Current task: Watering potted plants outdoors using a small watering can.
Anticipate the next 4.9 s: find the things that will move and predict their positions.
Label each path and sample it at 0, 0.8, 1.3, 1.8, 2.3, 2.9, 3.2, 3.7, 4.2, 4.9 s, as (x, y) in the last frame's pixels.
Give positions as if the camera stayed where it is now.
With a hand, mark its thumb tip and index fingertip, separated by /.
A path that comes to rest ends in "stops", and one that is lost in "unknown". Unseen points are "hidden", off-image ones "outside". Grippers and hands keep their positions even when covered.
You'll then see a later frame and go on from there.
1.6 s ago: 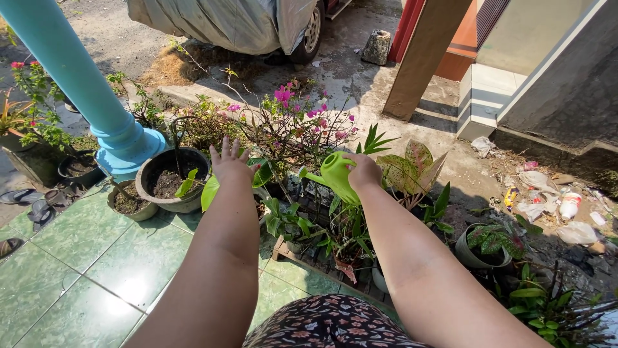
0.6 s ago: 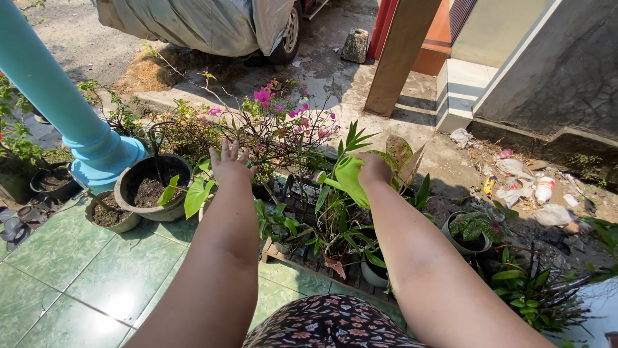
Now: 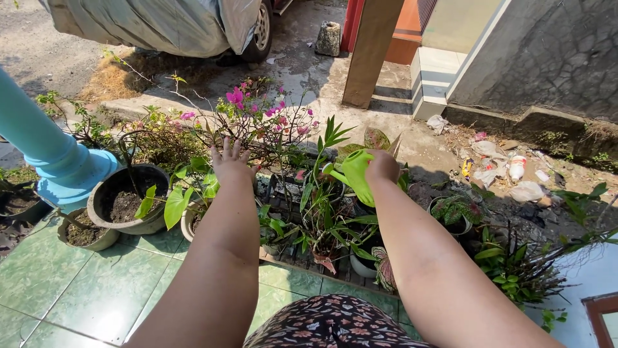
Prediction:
small green watering can: (358, 174) (364, 136) (370, 104) (367, 107) (365, 109) (369, 122) (369, 133) (364, 159) (354, 167) (341, 192)
left hand: (258, 166)/(249, 148) (258, 152)/(248, 138) (260, 150)/(251, 136) (260, 146)/(251, 132) (260, 143)/(250, 128) (260, 146)/(249, 130) (257, 153)/(246, 137) (254, 170)/(244, 152) (256, 173)/(245, 155) (255, 179)/(244, 162)
right hand: (374, 161)/(367, 152) (377, 127)/(367, 116) (373, 95)/(363, 92) (375, 95)/(365, 90) (375, 98)/(368, 88) (382, 111)/(374, 100) (386, 120)/(376, 109) (377, 143)/(373, 131) (366, 147)/(374, 150) (347, 165)/(358, 176)

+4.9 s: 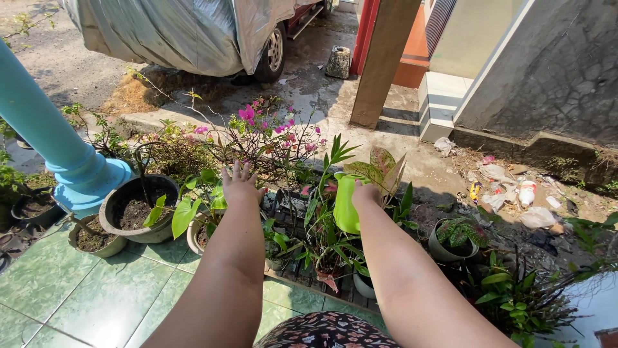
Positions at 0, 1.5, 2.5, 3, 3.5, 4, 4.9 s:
small green watering can: (348, 204) (340, 172) (349, 179) (349, 178) (350, 175) (352, 180) (352, 181)
left hand: (266, 189)/(257, 172) (253, 186)/(244, 169) (266, 188)/(256, 172) stops
right hand: (354, 179)/(365, 190) (344, 168)/(340, 178) (354, 174)/(350, 184) (355, 173)/(351, 181) (354, 172)/(349, 179) (357, 175)/(354, 182) (357, 176)/(353, 184)

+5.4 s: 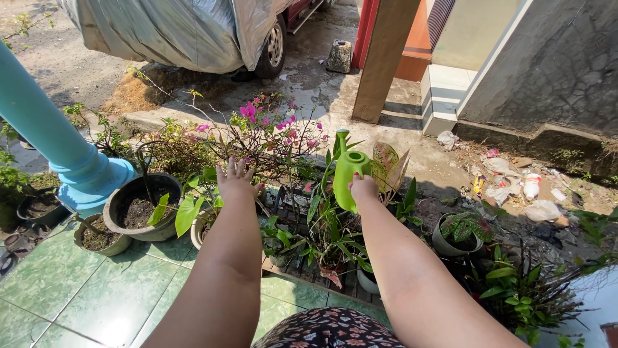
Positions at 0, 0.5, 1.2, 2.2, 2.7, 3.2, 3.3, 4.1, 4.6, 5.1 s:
small green watering can: (350, 179) (350, 179) (351, 179) (352, 183) (350, 182) (349, 183) (349, 182) (344, 183) (326, 180) (324, 177)
left hand: (262, 184)/(252, 167) (257, 187)/(249, 170) (259, 188)/(250, 171) (261, 191)/(252, 173) (263, 187)/(253, 170) (262, 187)/(253, 169) (262, 187)/(253, 170) (291, 189)/(279, 171) (324, 197)/(307, 169) (323, 190)/(307, 164)
right hand: (355, 173)/(352, 182) (355, 173)/(351, 182) (356, 173)/(352, 183) (357, 178)/(354, 186) (355, 177)/(351, 186) (354, 177)/(350, 185) (354, 177)/(350, 185) (348, 175)/(344, 185) (328, 176)/(323, 185) (324, 174)/(319, 183)

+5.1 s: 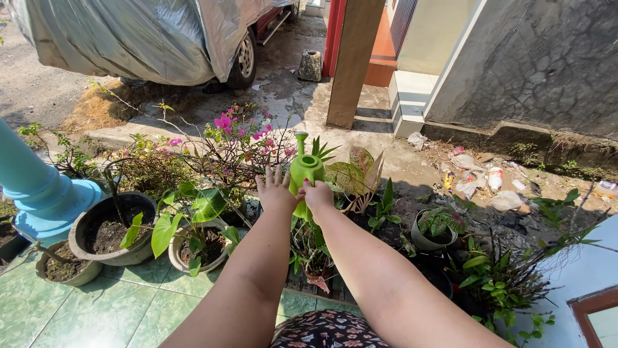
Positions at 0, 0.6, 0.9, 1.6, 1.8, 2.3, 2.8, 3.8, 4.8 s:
small green watering can: (305, 182) (301, 181) (295, 184) (297, 190) (298, 191) (307, 194) (306, 196) (303, 198) (310, 199)
left hand: (305, 195)/(288, 170) (301, 197)/(282, 169) (291, 198)/(271, 173) (258, 200)/(244, 179) (255, 198)/(242, 179) (257, 198)/(244, 179) (254, 200)/(243, 181) (249, 201)/(237, 182) (253, 202)/(242, 183)
right hand: (305, 179)/(300, 188) (301, 178)/(296, 187) (297, 180)/(294, 188) (306, 180)/(310, 187) (309, 181)/(315, 186) (317, 183)/(322, 188) (316, 185)/(321, 190) (313, 186)/(317, 193) (320, 189)/(324, 196)

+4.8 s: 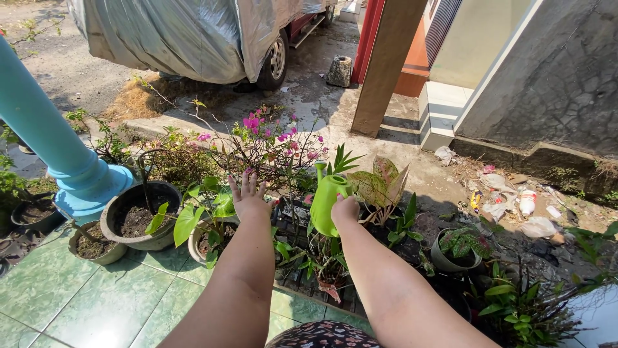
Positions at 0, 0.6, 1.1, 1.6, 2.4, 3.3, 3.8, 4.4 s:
small green watering can: (329, 203) (329, 204) (329, 204) (332, 203) (344, 192) (371, 206) stops
left hand: (274, 200)/(265, 181) (273, 200)/(264, 181) (274, 198)/(263, 181) (274, 197)/(264, 180) (278, 182)/(268, 163) (302, 188)/(293, 169) (298, 192)/(290, 173) (295, 196)/(288, 179)
right hand: (340, 194)/(343, 201) (340, 192)/(344, 200) (339, 194)/(344, 200) (343, 193)/(347, 201) (356, 181)/(360, 189) (383, 198)/(386, 206) stops

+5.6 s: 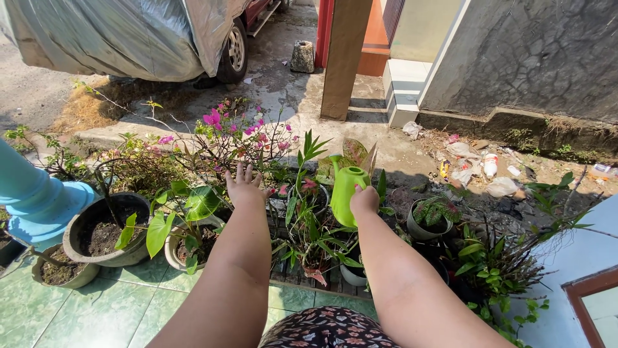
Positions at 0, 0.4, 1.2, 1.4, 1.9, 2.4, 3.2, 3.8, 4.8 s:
small green watering can: (348, 194) (350, 195) (362, 175) (370, 166) (355, 175) (348, 178) (350, 173) (349, 179) (345, 183)
left hand: (271, 190)/(260, 173) (270, 191)/(261, 173) (273, 190)/(265, 172) (274, 190)/(264, 173) (273, 187)/(265, 168) (268, 187)/(261, 167) (266, 184)/(257, 164) (263, 185)/(253, 166) (258, 190)/(246, 170)
right hand: (358, 184)/(363, 191) (360, 185)/(364, 192) (370, 163)/(377, 163) (376, 156)/(381, 152) (368, 158)/(368, 156) (361, 159)/(358, 154) (369, 161)/(376, 159) (366, 162)/(377, 165) (364, 167)/(374, 172)

